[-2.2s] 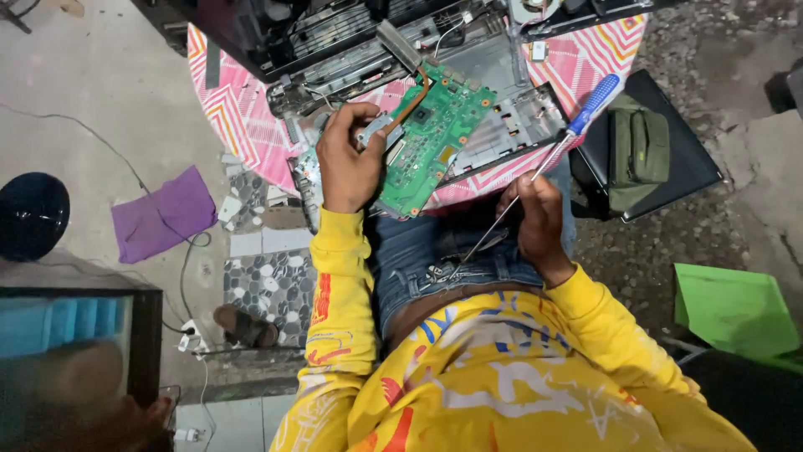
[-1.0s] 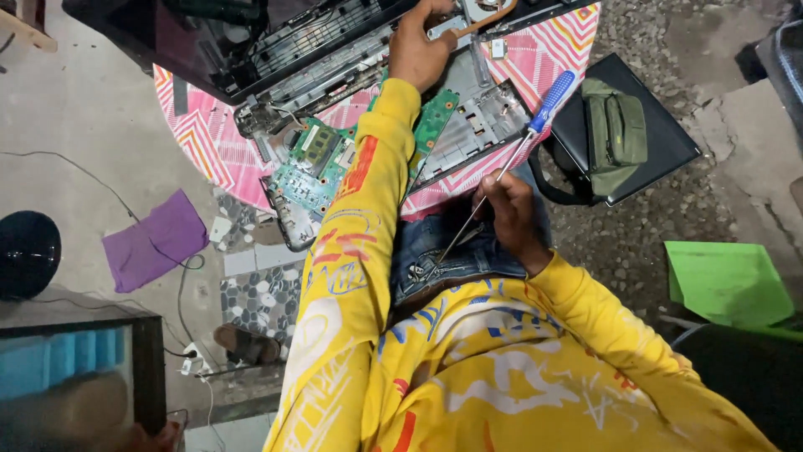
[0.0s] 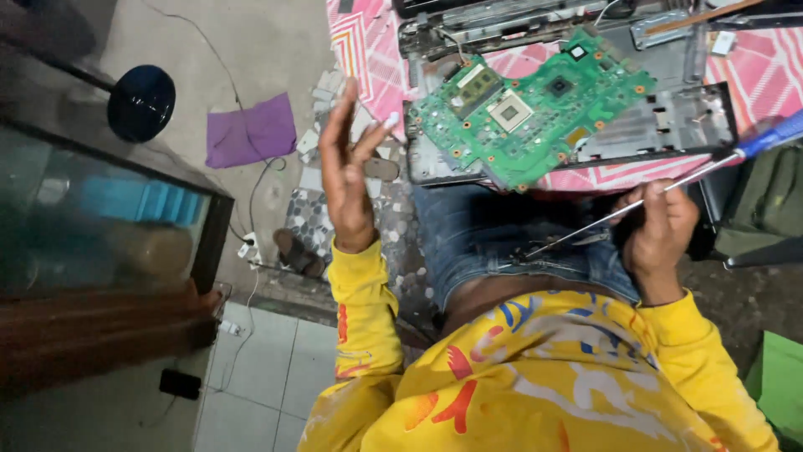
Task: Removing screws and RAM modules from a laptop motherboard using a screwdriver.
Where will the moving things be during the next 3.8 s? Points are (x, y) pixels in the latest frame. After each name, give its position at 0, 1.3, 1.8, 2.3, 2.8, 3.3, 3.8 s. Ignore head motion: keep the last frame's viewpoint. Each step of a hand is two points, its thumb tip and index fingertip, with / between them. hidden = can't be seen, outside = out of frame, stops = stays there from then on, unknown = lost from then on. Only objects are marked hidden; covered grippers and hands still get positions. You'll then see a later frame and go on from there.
blue-handled screwdriver: (684, 180) (671, 189) (669, 188) (681, 178) (686, 175) (687, 178) (691, 179)
left hand: (351, 166)/(344, 99) (321, 104)/(302, 83) (309, 124)/(285, 100) (322, 97)/(297, 78) (306, 143)/(285, 121) (338, 128)/(303, 98) (314, 132)/(298, 111)
right hand: (658, 185)/(638, 201) (653, 186)/(635, 204) (650, 188)/(634, 204) (640, 190)/(622, 204) (642, 188)/(625, 201) (642, 186)/(627, 204) (653, 188)/(628, 205)

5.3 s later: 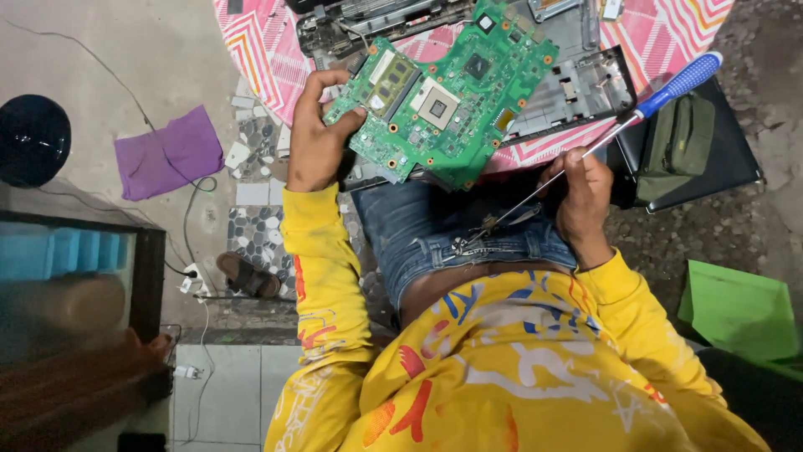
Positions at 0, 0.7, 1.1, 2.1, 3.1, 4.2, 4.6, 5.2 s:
green laptop motherboard: (449, 98) (407, 103) (392, 107) (478, 117) (478, 127) (478, 123) (456, 127) (464, 125)
blue-handled screwdriver: (609, 136) (582, 34) (552, 4) (500, 51) stops
square CPU chip: (437, 108) (407, 113) (394, 121) (486, 122) (498, 134) hidden hidden hidden
olive green RAM module: (394, 83) (352, 116) (338, 134) (457, 170) (488, 179) (496, 174) (483, 169) (483, 170)
left hand: (360, 120)/(350, 80) (335, 162)/(312, 129) (324, 181)/(299, 150) (491, 209)/(454, 176) (497, 213)/(500, 189) (503, 209)/(503, 195) (496, 202)/(498, 188) (472, 196)/(475, 188)
right hand: (575, 155)/(558, 172) (601, 49)/(608, 32) (569, 20)/(572, 3) (520, 184)/(518, 175) (510, 151)/(514, 116) (559, 178)/(571, 173) (539, 181)/(551, 177) (533, 176)/(541, 168)

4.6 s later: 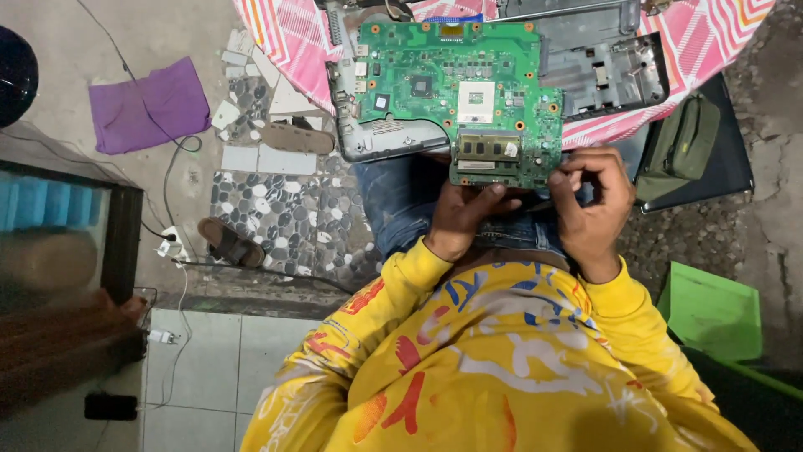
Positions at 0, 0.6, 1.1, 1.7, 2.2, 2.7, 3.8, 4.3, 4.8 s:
left hand: (502, 185)/(504, 170) (477, 176)/(480, 168) (483, 175)/(492, 167) (487, 178)/(492, 170) (487, 177)/(492, 168) (486, 177)/(492, 167) (485, 173)/(487, 162) (486, 175)/(490, 161) (486, 175)/(488, 155)
right hand: (552, 166)/(563, 163) (547, 160)/(555, 152) (631, 61)/(643, 62) (634, 10)/(659, 11) (642, 37)/(654, 29) (652, 49)/(646, 38) outside unknown

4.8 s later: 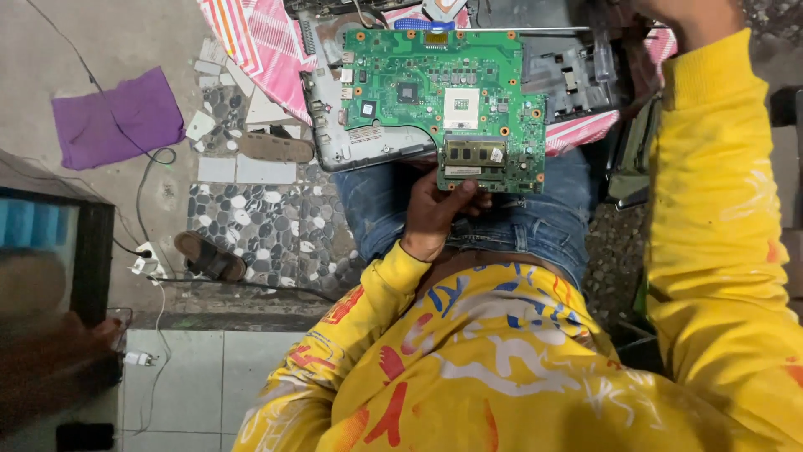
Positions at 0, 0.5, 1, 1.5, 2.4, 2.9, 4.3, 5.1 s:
clear-handled screwdriver: (601, 44) (601, 44) (601, 40) (648, 25) (571, 241) (532, 249) (521, 240) (558, 268)
left hand: (470, 183)/(471, 163) (473, 187)/(477, 177) (473, 188)/(477, 178) (467, 185)/(475, 172) (472, 185)/(483, 176) (466, 183)/(479, 175) (464, 177)/(480, 179) (472, 183)/(486, 176)

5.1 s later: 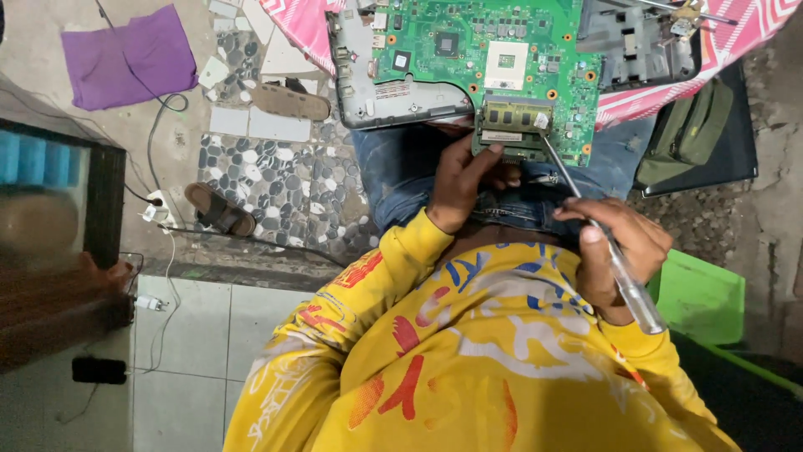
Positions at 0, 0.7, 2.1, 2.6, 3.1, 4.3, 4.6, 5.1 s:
green laptop motherboard: (493, 67) (489, 68) (492, 62) (491, 61) (479, 60) (473, 65) stops
clear-handled screwdriver: (609, 245) (575, 248) (558, 168) (644, 121) (640, 106) (589, 47) (590, 46) (668, 101)
olive green RAM module: (517, 117) (514, 115) (505, 112) (517, 113) (496, 113) (495, 122) stops
left hand: (495, 150)/(510, 144) (492, 141)/(507, 155) (495, 148)/(510, 147) (500, 157)/(504, 155) (489, 155)/(465, 152) (478, 146)/(465, 115) (478, 143)/(465, 111) (480, 141)/(474, 120)
right hand: (584, 225)/(574, 200) (539, 224)/(562, 236) (541, 141)/(535, 138) (617, 104)/(622, 62) (587, 80)/(574, 57) (538, 63)/(538, 70) (536, 65)/(539, 72) (579, 72)/(569, 61)

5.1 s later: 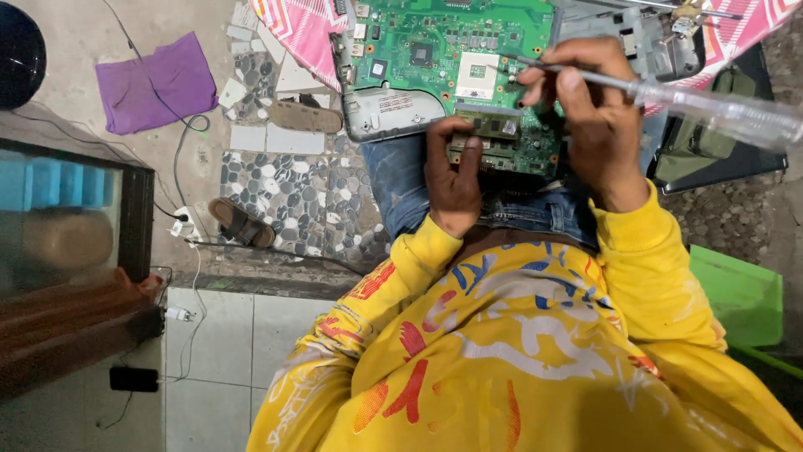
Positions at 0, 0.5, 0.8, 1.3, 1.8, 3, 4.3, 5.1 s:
clear-handled screwdriver: (652, 94) (677, 145) (665, 105) (630, 62) (617, 56) (504, 103) hidden (659, 106)
left hand: (474, 144)/(466, 125) (476, 136)/(465, 110) (476, 140)/(451, 119) (474, 145)/(452, 123) (478, 143)/(451, 127) (469, 148)/(451, 136) (460, 154)/(447, 135) (469, 149)/(452, 114)
right hand: (561, 72)/(552, 62) (591, 139)/(566, 138) (586, 114)/(568, 123) (583, 74)/(575, 95) (578, 63)/(565, 87) (504, 147)/(537, 128) outside (613, 111)/(577, 133)

